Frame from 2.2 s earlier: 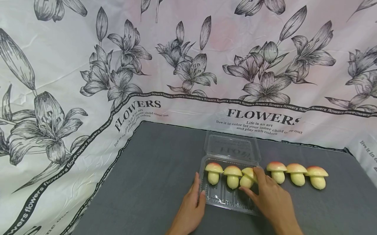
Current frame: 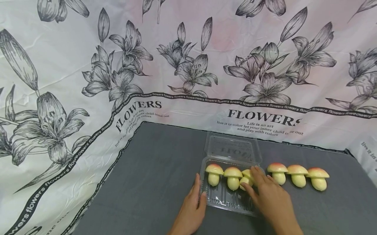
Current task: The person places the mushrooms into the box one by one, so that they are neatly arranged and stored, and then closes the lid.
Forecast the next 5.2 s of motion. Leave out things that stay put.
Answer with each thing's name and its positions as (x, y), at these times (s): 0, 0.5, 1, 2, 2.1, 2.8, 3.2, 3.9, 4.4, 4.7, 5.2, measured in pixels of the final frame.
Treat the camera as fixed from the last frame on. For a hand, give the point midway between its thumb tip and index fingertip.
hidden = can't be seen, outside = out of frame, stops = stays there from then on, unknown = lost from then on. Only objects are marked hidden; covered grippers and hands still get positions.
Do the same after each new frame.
right hand: (249, 175) (264, 169) (276, 167) (284, 174) (284, 174) (281, 173) (279, 173) (277, 172) (277, 172) stops

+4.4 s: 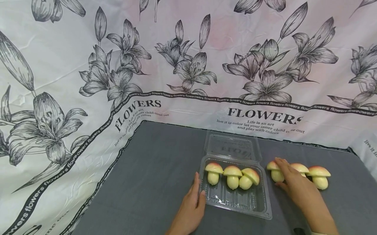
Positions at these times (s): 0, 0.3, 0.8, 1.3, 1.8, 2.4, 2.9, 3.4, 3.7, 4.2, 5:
yellow mushroom with red cap: (276, 170) (275, 170) (276, 168) (278, 166) (279, 166) (277, 165) (270, 164) (263, 165) (261, 166) (254, 168) (244, 172)
right hand: (277, 171) (277, 170) (277, 168) (280, 167) (281, 167) (280, 166) (273, 166) (267, 168) (264, 168) (259, 170) (250, 174)

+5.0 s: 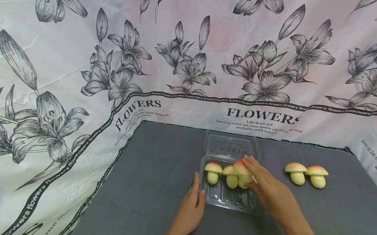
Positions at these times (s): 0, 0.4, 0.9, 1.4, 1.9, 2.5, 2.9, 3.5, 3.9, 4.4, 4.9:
yellow mushroom with red cap: (243, 170) (236, 173) (228, 178) (222, 181) (218, 183) (214, 183) (211, 188) stops
right hand: (249, 173) (241, 177) (232, 180) (227, 185) (224, 186) (219, 185) (217, 185) (221, 187) (226, 183) (253, 167) (272, 160)

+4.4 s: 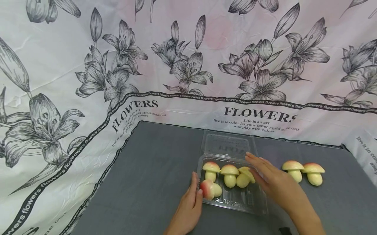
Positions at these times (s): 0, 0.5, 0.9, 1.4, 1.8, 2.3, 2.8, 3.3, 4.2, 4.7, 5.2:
yellow mushroom with red cap: (293, 171) (293, 171) (293, 171) (293, 171) (293, 171) (293, 171) (293, 171) (293, 171) (288, 170) (285, 169) (280, 167)
right hand: (250, 166) (269, 159) (285, 163) (291, 167) (294, 169) (293, 168) (294, 168) (293, 169) (289, 169) (286, 168) (283, 166)

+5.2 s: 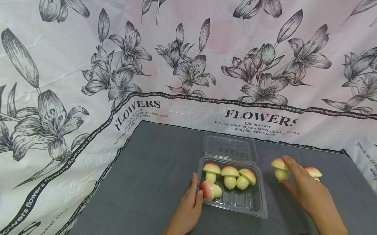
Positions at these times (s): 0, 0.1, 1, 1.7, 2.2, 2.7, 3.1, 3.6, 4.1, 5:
yellow mushroom with red cap: (281, 169) (281, 168) (271, 168) (261, 172) (254, 177) (249, 180) (243, 181) (238, 185) (232, 186) (226, 188)
right hand: (283, 169) (283, 169) (276, 171) (267, 173) (260, 178) (255, 182) (248, 184) (243, 187) (237, 189) (231, 190)

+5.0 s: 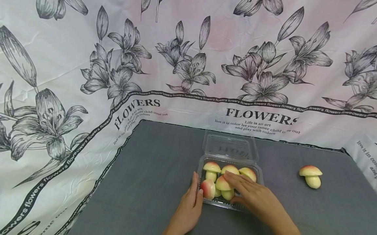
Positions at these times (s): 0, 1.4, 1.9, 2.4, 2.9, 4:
right hand: (231, 189) (234, 191) (235, 192) (246, 186) (258, 181) (299, 170)

